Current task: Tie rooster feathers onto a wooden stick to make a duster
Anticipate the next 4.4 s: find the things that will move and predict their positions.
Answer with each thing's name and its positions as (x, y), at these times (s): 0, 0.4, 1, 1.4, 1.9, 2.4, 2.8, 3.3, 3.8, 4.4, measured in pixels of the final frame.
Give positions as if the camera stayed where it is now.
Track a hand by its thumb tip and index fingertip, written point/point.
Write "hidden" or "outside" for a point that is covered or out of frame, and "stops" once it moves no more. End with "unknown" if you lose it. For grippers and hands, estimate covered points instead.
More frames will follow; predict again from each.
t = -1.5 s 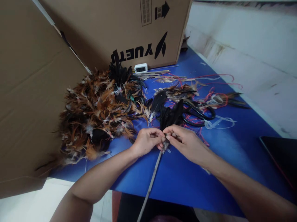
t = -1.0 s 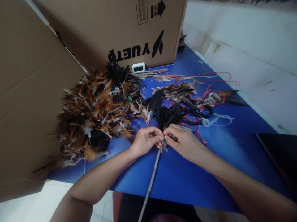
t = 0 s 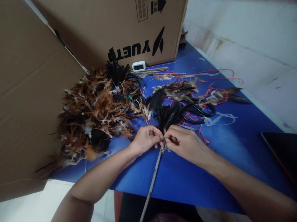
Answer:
left hand: (167, 137)/(162, 137) (163, 139)/(162, 137) (163, 139)/(160, 136) (162, 137)/(164, 138) (162, 141)/(165, 143) (165, 142)/(167, 141) (164, 143)/(168, 141) (164, 143)/(168, 141) (160, 139)/(163, 138) (167, 139)/(165, 135)
right hand: (169, 138)/(167, 142) (168, 139)/(167, 145) (170, 135)/(163, 132) (169, 134)/(166, 128) (169, 135)/(169, 126) (169, 135)/(173, 127) (171, 135)/(174, 127) (172, 135)/(174, 127) (173, 135)/(173, 129) (172, 136)/(172, 132)

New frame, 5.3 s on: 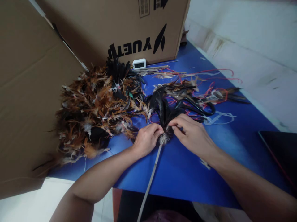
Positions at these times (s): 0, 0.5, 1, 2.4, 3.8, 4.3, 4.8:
left hand: (162, 131)/(163, 133) (160, 130)/(162, 133) (159, 130)/(161, 132) (159, 134)/(163, 130) (159, 136)/(162, 136) (159, 137)/(158, 138) (161, 137)/(164, 137)
right hand: (173, 127)/(168, 129) (166, 133)/(163, 131) (165, 134)/(162, 133) (168, 133)/(166, 135) (171, 134)/(166, 134) (170, 133)/(168, 137) (172, 131)/(170, 134)

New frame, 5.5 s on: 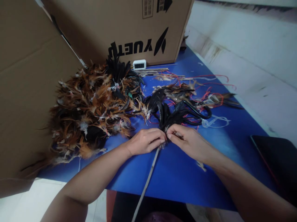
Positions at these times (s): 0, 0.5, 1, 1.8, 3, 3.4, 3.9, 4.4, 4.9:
left hand: (164, 142)/(165, 143) (163, 142)/(164, 145) (163, 143)/(165, 146) (164, 141)/(165, 142) (166, 135)/(160, 134) (166, 136)/(163, 136) (164, 139)/(164, 138) (165, 138)/(165, 140) (168, 138)/(166, 139)
right hand: (170, 135)/(170, 139) (178, 133)/(172, 132) (175, 133)/(168, 134) (172, 134)/(170, 136) (166, 135)/(167, 139) (167, 135)/(168, 140) (167, 135)/(168, 140) (166, 134)/(166, 139) (170, 134)/(164, 137)

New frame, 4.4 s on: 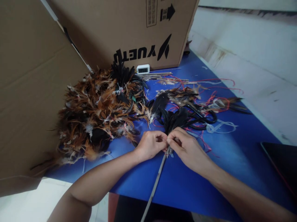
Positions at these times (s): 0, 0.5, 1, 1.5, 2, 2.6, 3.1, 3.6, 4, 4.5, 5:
left hand: (169, 143)/(168, 144) (172, 142)/(169, 143) (173, 142)/(169, 143) (172, 141)/(168, 142) (173, 141)/(167, 141) (172, 143)/(166, 141) (175, 142)/(167, 142) (174, 144)/(167, 142) (168, 144)/(166, 141) stops
right hand: (170, 138)/(170, 144) (173, 139)/(168, 142) (174, 139)/(172, 143) (175, 140)/(174, 144) (174, 141)/(173, 146) (174, 140)/(170, 140) (173, 141)/(171, 143) (174, 142)/(171, 143) (175, 141)/(171, 140) (174, 140)/(173, 132) (174, 140)/(178, 132)

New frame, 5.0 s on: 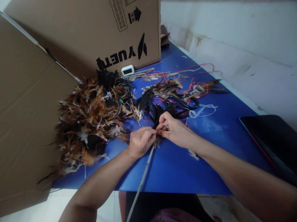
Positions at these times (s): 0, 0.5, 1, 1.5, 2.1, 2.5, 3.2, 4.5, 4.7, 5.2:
wooden stick with black feathers: (156, 141) (157, 140) (157, 139) (158, 139) (156, 137) (156, 138) (129, 116) (104, 96) (100, 94) (97, 95)
left hand: (154, 135)/(157, 133) (154, 136)/(158, 134) (153, 136)/(157, 135) (153, 137)/(156, 136) (150, 139)/(151, 135) (153, 145)/(151, 147) (130, 116)/(135, 121) (107, 113)/(118, 113) (103, 114)/(115, 114) (99, 115)/(112, 114)
right hand: (160, 132)/(161, 124) (163, 132)/(163, 123) (166, 133)/(163, 124) (169, 132)/(164, 126) (171, 112)/(171, 109) (175, 108)/(176, 103) (145, 148)/(144, 144) (140, 159)/(132, 162) (130, 169)/(124, 169) (131, 149)/(124, 139)

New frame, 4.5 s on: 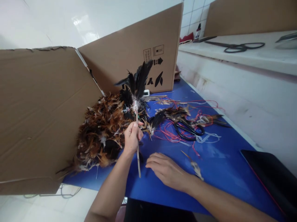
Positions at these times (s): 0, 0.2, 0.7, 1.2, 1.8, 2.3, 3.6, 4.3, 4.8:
wooden stick with black feathers: (136, 111) (135, 110) (132, 109) (133, 112) (133, 111) (133, 111) (135, 112) (137, 114) (149, 123)
white string: (207, 138) (207, 138) (207, 138) (207, 138) (207, 138) (207, 138) (195, 125) (193, 119) (172, 139)
black scissors: (189, 129) (189, 129) (189, 129) (189, 129) (190, 128) (182, 119) stops
tangle of pink-red strings: (173, 133) (173, 133) (173, 133) (173, 133) (169, 126) (165, 117) (166, 123) stops
small pale feather: (196, 168) (196, 168) (196, 168) (196, 168) (188, 151) (182, 140) hidden hidden (171, 152)
left hand: (137, 123)/(143, 125) (134, 124)/(141, 125) (131, 123)/(138, 125) (132, 123)/(139, 125) (133, 123)/(139, 125) (133, 123)/(139, 124) (135, 124)/(140, 124) (137, 125)/(142, 126) (155, 134)/(157, 134)
right hand: (153, 167)/(146, 169) (143, 175)/(137, 175) (143, 159)/(138, 149) (162, 141)/(161, 135) (165, 140)/(161, 131) (164, 122)/(161, 118) (204, 121)/(199, 119) (192, 120)/(191, 121) (174, 134)/(175, 137)

